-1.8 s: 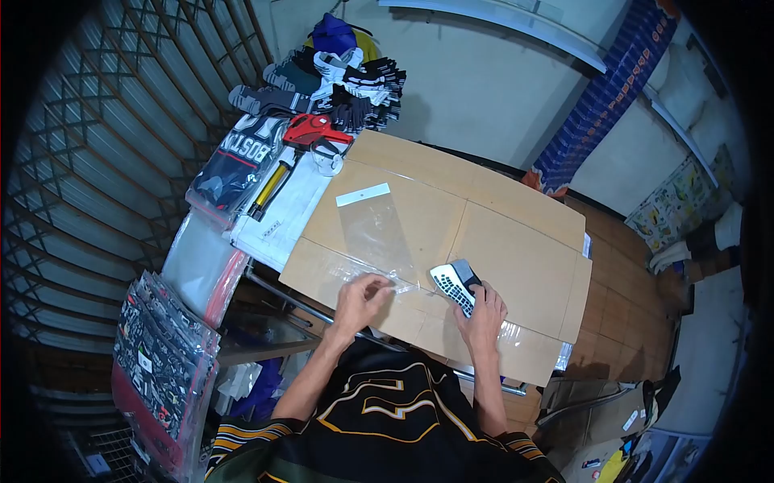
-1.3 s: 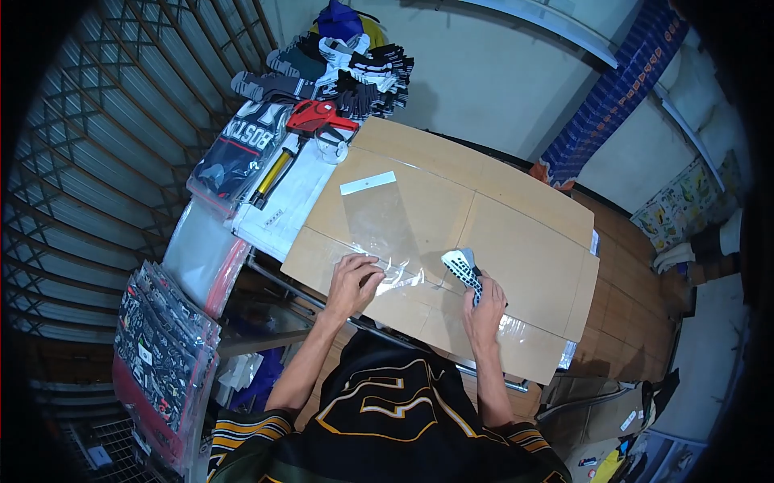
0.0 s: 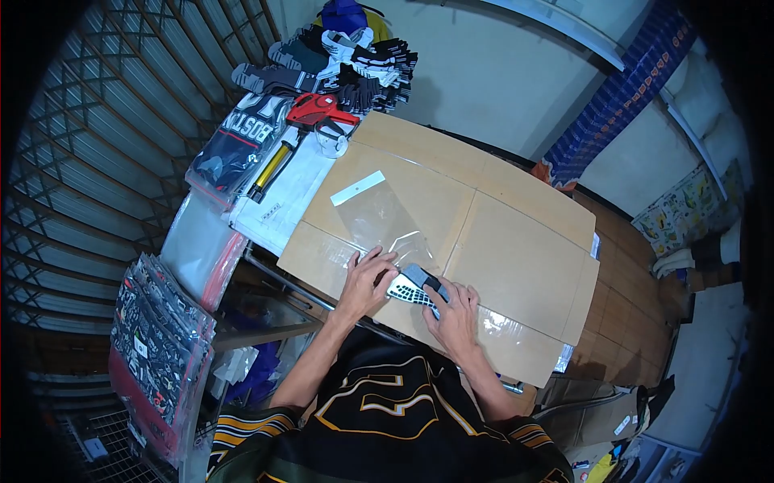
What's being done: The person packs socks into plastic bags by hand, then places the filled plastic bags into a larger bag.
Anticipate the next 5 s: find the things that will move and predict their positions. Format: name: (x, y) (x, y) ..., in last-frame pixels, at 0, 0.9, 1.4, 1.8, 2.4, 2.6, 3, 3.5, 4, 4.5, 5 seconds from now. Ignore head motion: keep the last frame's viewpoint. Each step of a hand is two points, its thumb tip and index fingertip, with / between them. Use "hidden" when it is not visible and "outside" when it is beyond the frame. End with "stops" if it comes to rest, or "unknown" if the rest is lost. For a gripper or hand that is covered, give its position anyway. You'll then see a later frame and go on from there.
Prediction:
folded white, grey and black grip socks: (422, 291) (418, 281) (411, 271) (412, 275) (403, 270) (405, 273) (402, 265) (387, 245) (381, 235) (370, 217) (369, 214)
clear plastic bag with white header: (381, 226) (385, 218) (374, 219) (370, 219) (371, 221) (373, 224) (371, 216) stops
left hand: (394, 275)/(392, 270) (387, 272)/(387, 264) (389, 269)/(387, 263) (386, 266)/(385, 260) (382, 276)/(378, 267) (379, 277)/(373, 270) (379, 271)/(378, 265) (372, 268)/(371, 264) (373, 267)/(369, 262) unknown
right hand: (428, 309)/(429, 288) (418, 302)/(426, 273) (406, 294)/(418, 266) (411, 306)/(425, 279) (400, 295)/(413, 271) (410, 306)/(423, 282) (413, 304)/(420, 284) (397, 282)/(406, 262) (396, 284)/(402, 272) (396, 280)/(384, 256) (414, 267)/(412, 256)

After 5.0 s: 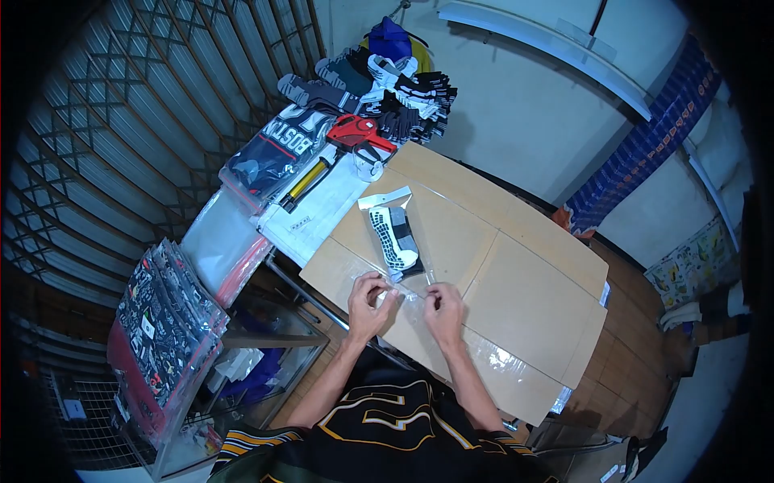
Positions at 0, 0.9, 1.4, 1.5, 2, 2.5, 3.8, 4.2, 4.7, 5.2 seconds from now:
folded white, grey and black grip socks: (397, 240) (400, 245) (407, 253) (407, 251) (407, 251) (407, 251) (429, 276) (439, 304) (434, 299) (433, 298)
clear plastic bag with white header: (398, 242) (401, 244) (408, 249) (407, 247) (407, 246) (408, 247) (424, 278) (440, 313) stops
left hand: (392, 288)/(386, 283) (377, 284)/(384, 283) (387, 293)/(387, 289) (386, 290)/(385, 289) (381, 281)/(383, 289) (382, 280)/(381, 289) (414, 283)/(406, 274) (427, 266)/(417, 264) (411, 269)/(405, 269) (385, 265)/(382, 268)
right hand: (432, 296)/(432, 286) (438, 276)/(433, 273) (437, 290)/(436, 284) (437, 288)/(437, 284) (435, 282)/(438, 287) (435, 277)/(439, 283) (440, 281)/(444, 267) (451, 258)/(464, 245) (416, 295)/(428, 270) (411, 294)/(422, 269)

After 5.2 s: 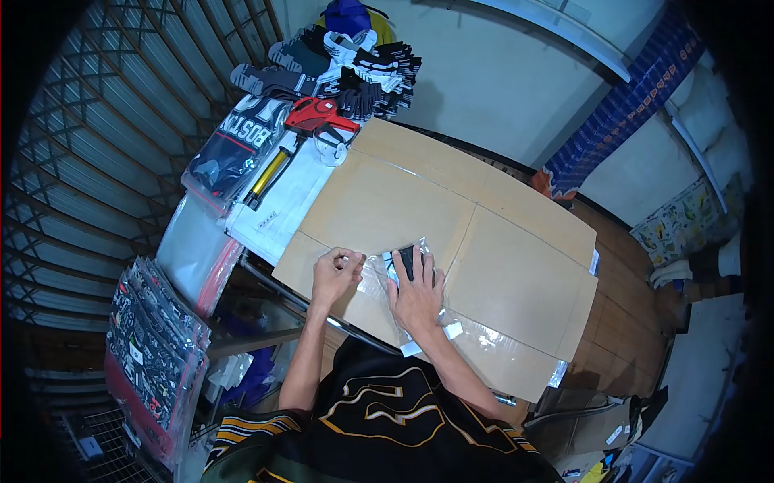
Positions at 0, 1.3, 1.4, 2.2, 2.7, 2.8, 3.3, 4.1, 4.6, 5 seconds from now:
folded white, grey and black grip socks: (414, 284) (412, 284) (413, 285) (411, 284) (396, 309) (382, 325) (286, 438) outside outside (139, 460)
clear plastic bag with white header: (417, 296) (416, 296) (416, 297) (415, 297) (403, 317) (389, 330) (292, 440) outside outside (142, 464)
left hand: (359, 255)/(356, 257) (361, 259)/(358, 257) (367, 257)/(363, 253) (385, 254)/(382, 249) (364, 294)/(364, 290) (347, 317)/(346, 311) (262, 443)/(260, 434) outside outside outside
right hand: (389, 282)/(398, 255) (389, 283)/(397, 253) (389, 283)/(397, 253) (389, 285)/(400, 255) (374, 315)/(412, 266) (365, 320)/(395, 270) (271, 433)/(264, 425) outside outside (126, 442)/(128, 442)

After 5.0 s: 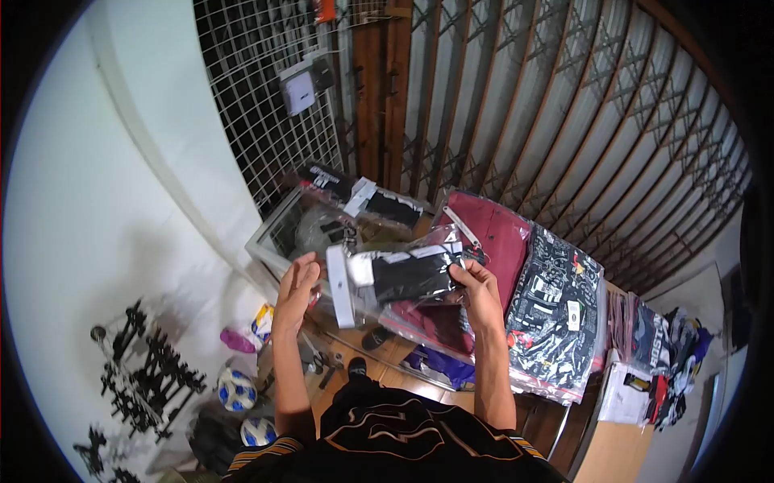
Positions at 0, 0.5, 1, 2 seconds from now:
folded white, grey and black grip socks: (409, 274) (395, 200) stops
clear plastic bag with white header: (399, 277) (389, 199) stops
left hand: (312, 263)/(313, 257) (355, 195)/(355, 191) (360, 196)/(356, 184) unknown
right hand: (453, 265)/(453, 269) (422, 203)/(427, 205) (417, 211)/(438, 213) (375, 215)/(391, 192)

